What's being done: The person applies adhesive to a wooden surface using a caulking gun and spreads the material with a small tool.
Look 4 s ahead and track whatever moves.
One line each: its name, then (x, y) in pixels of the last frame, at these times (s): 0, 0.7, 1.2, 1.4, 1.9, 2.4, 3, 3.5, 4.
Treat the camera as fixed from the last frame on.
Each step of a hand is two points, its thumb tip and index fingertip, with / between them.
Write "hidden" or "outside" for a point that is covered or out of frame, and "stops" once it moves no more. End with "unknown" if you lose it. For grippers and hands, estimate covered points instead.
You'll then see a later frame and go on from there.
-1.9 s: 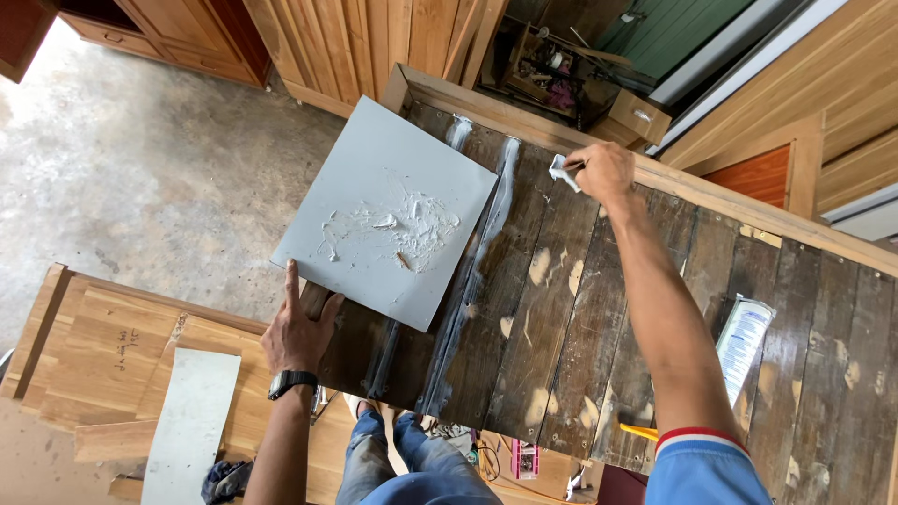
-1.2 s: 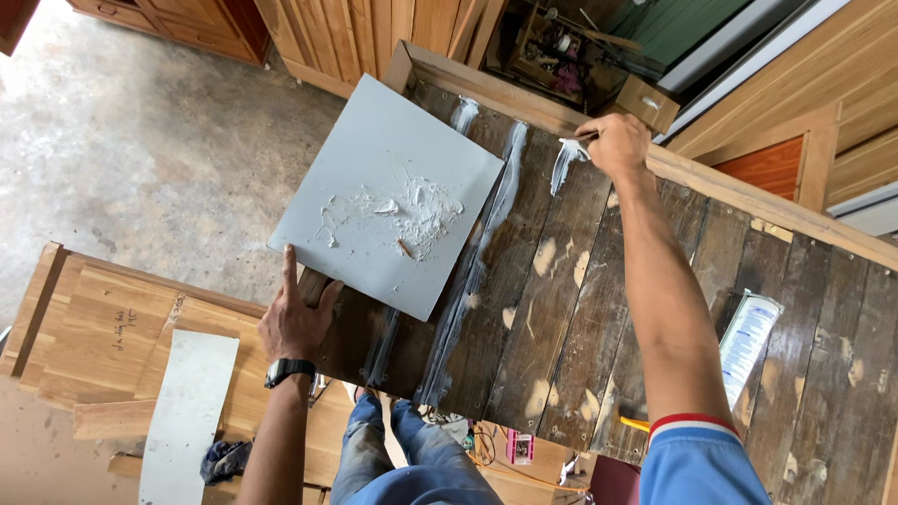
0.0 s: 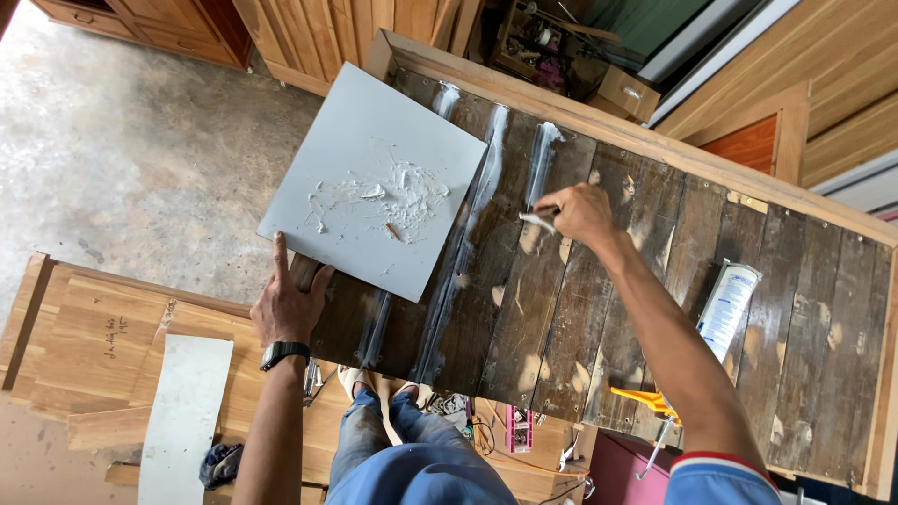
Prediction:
small putty scraper: (540, 216) (530, 195) (521, 242) (556, 200) (546, 143) (535, 191) (523, 268) (517, 227) (523, 266)
right hand: (557, 213)/(535, 210) (552, 210)/(530, 203) (548, 249)/(523, 245) (572, 203)/(548, 195) (560, 149)/(542, 145) (547, 191)/(531, 185) (536, 273)/(519, 265) (534, 245)/(518, 229) (552, 289)/(523, 272)

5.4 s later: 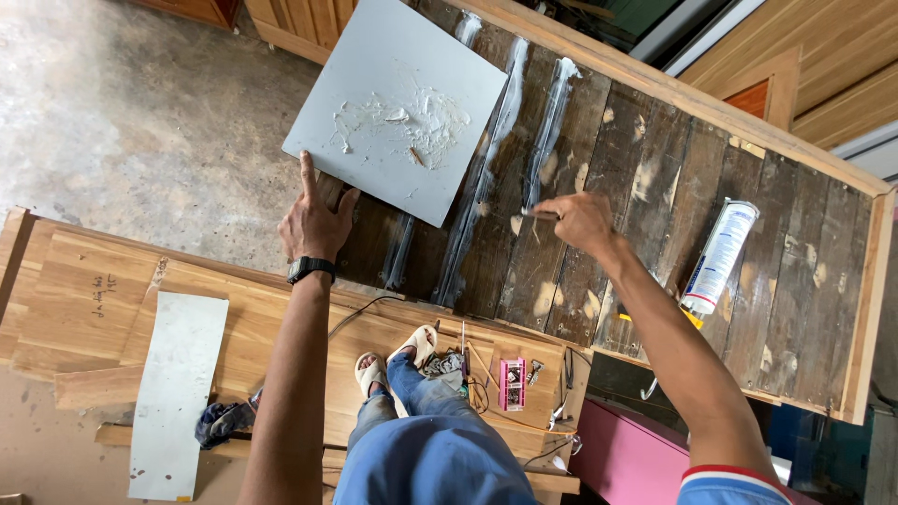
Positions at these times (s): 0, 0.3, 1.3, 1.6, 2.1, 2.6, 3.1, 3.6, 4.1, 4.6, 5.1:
small putty scraper: (537, 213) (549, 165) (706, 307) (626, 309) (506, 276) (543, 247) (565, 255) stops
yellow caulking gun with white cartridge: (709, 281) (709, 281) (709, 281) (709, 281) (709, 281) (709, 281) (712, 271) (728, 275) (691, 272) (531, 201) (530, 193)
left hand: (354, 188)/(301, 152) (354, 192)/(301, 153) (332, 185)/(287, 157) (444, 240)/(430, 234) (496, 293)/(499, 291) (535, 262)/(530, 254) (558, 276)/(544, 241) (482, 300)/(483, 295) (491, 259)/(481, 235) (524, 171)/(509, 169) (523, 163)/(512, 161)
right hand: (563, 214)/(539, 211) (558, 172)/(543, 158) (719, 310)/(729, 311) (641, 309)/(615, 312) (490, 296)/(480, 276) (644, 337)/(637, 335) (654, 305)/(644, 326) (696, 330)/(680, 294) (664, 345)/(655, 313) (580, 276)/(556, 255) (569, 251)/(548, 259)

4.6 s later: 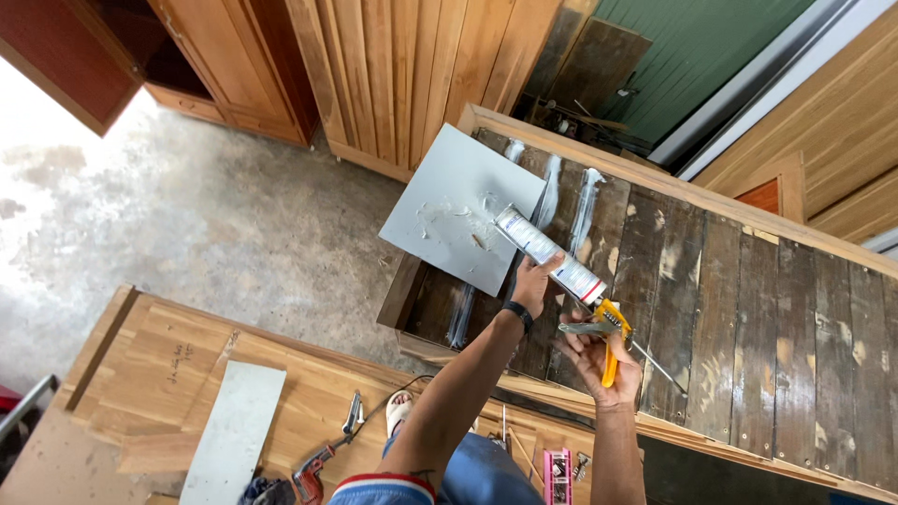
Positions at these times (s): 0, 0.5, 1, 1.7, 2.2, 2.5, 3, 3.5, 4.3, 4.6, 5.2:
yellow caulking gun with white cartridge: (570, 274) (566, 266) (572, 260) (574, 259) (569, 245) (570, 232) (574, 232) (565, 241) (556, 272) (542, 286) (608, 284)
left hand: (562, 250)/(549, 250) (560, 245)/(550, 243) (571, 245)/(562, 239) (572, 242)/(556, 244) (561, 230)/(546, 236) (558, 226)/(546, 221) (560, 227)/(554, 226) (543, 233)/(554, 241) (536, 256)/(539, 258) (546, 261)/(496, 267) (636, 279)/(604, 250)
right hand: (617, 335)/(594, 318) (606, 314)/(588, 322) (605, 315)/(583, 309) (634, 299)/(607, 306) (626, 283)/(612, 297) (619, 273)/(618, 284) (616, 273)/(619, 293) (599, 290)/(588, 282) (592, 323)/(588, 325) (602, 334)/(580, 313) (589, 364)/(580, 361)

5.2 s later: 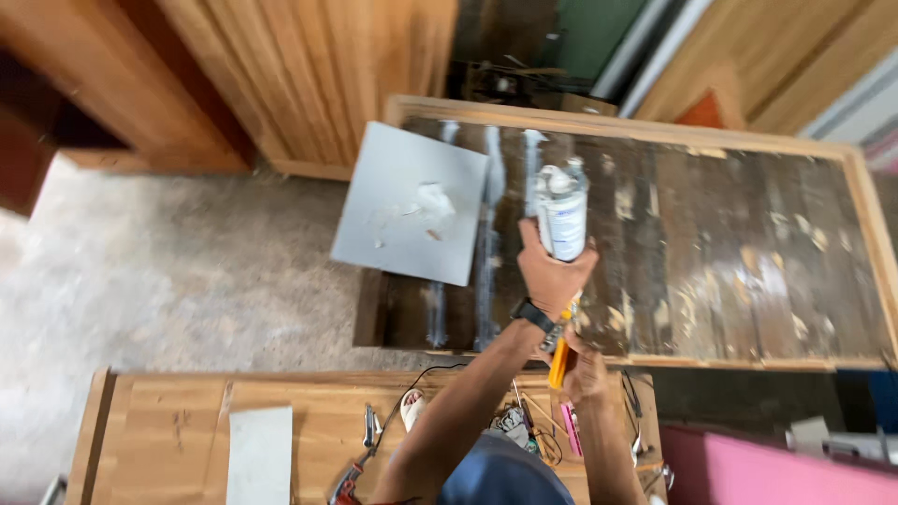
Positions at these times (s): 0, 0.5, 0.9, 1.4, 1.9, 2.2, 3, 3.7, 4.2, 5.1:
small putty scraper: (593, 280) (593, 280) (593, 280) (593, 280) (593, 280) (580, 242) (531, 120) (528, 127) (531, 182) (531, 231)
yellow caulking gun with white cartridge: (565, 250) (631, 266) (723, 261) (752, 270) (744, 266) stops
left hand: (586, 242)/(548, 223) (673, 249)/(631, 210) (587, 288)/(572, 258) (319, 262)/(304, 274) (326, 264)/(331, 272) (328, 262)/(333, 272) (333, 260)/(337, 275) stops
right hand: (571, 328)/(562, 327) (646, 338)/(627, 322) (725, 315)/(713, 295) (741, 302)/(727, 289) (566, 293)/(585, 300) (579, 263)/(586, 271) (542, 130)/(537, 127) (531, 140)/(551, 127) (540, 202)/(529, 200) (550, 244)/(534, 246)

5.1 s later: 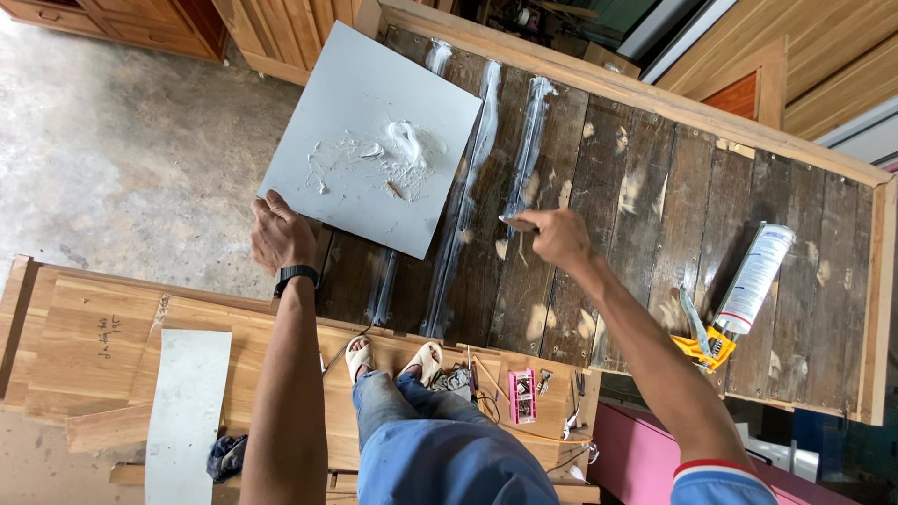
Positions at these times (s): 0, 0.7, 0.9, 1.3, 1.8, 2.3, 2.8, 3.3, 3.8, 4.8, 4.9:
small putty scraper: (515, 222) (462, 182) (433, 155) (436, 156) (446, 170) (454, 227) (533, 239) (529, 264) (527, 233) (520, 313) (519, 307)
left hand: (267, 193)/(274, 212) (281, 195)/(239, 183) (292, 201)/(258, 186) (295, 204)/(265, 191) (297, 202)/(267, 193) stops
right hand: (537, 229)/(519, 227) (478, 189)/(461, 177) (449, 160)/(430, 153) (445, 155)/(432, 152) (447, 169)/(458, 165) (452, 224)/(460, 209) (542, 237)/(537, 227) (546, 259)/(536, 249) (543, 238)/(525, 228) (538, 320)/(520, 299) (535, 320)/(523, 295)

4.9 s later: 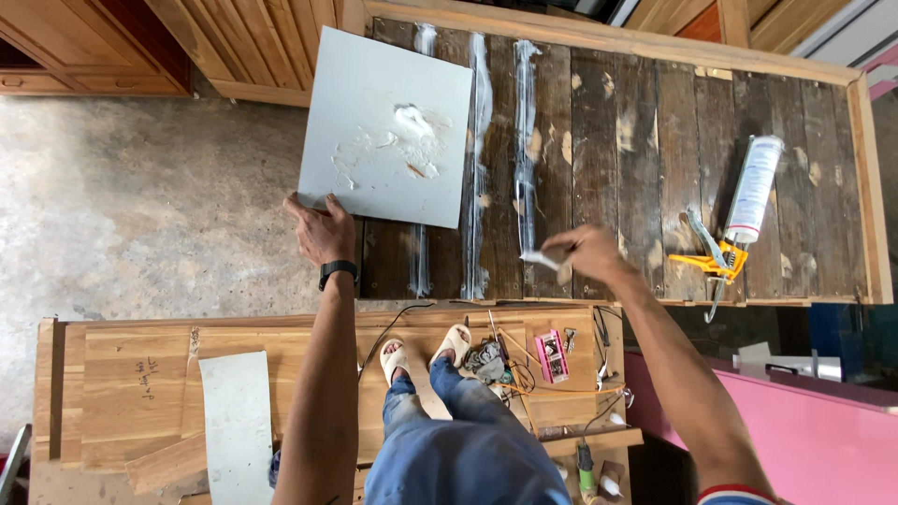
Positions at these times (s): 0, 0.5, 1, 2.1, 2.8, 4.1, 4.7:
small putty scraper: (544, 258) (537, 184) (534, 231) (539, 216) (536, 262) (530, 184) (530, 219)
right hand: (561, 268)/(545, 248) (556, 178)/(536, 175) (553, 234)/(531, 231) (559, 218)/(537, 210) (547, 261)/(531, 258) (542, 178)/(526, 175) (544, 212)/(526, 203)

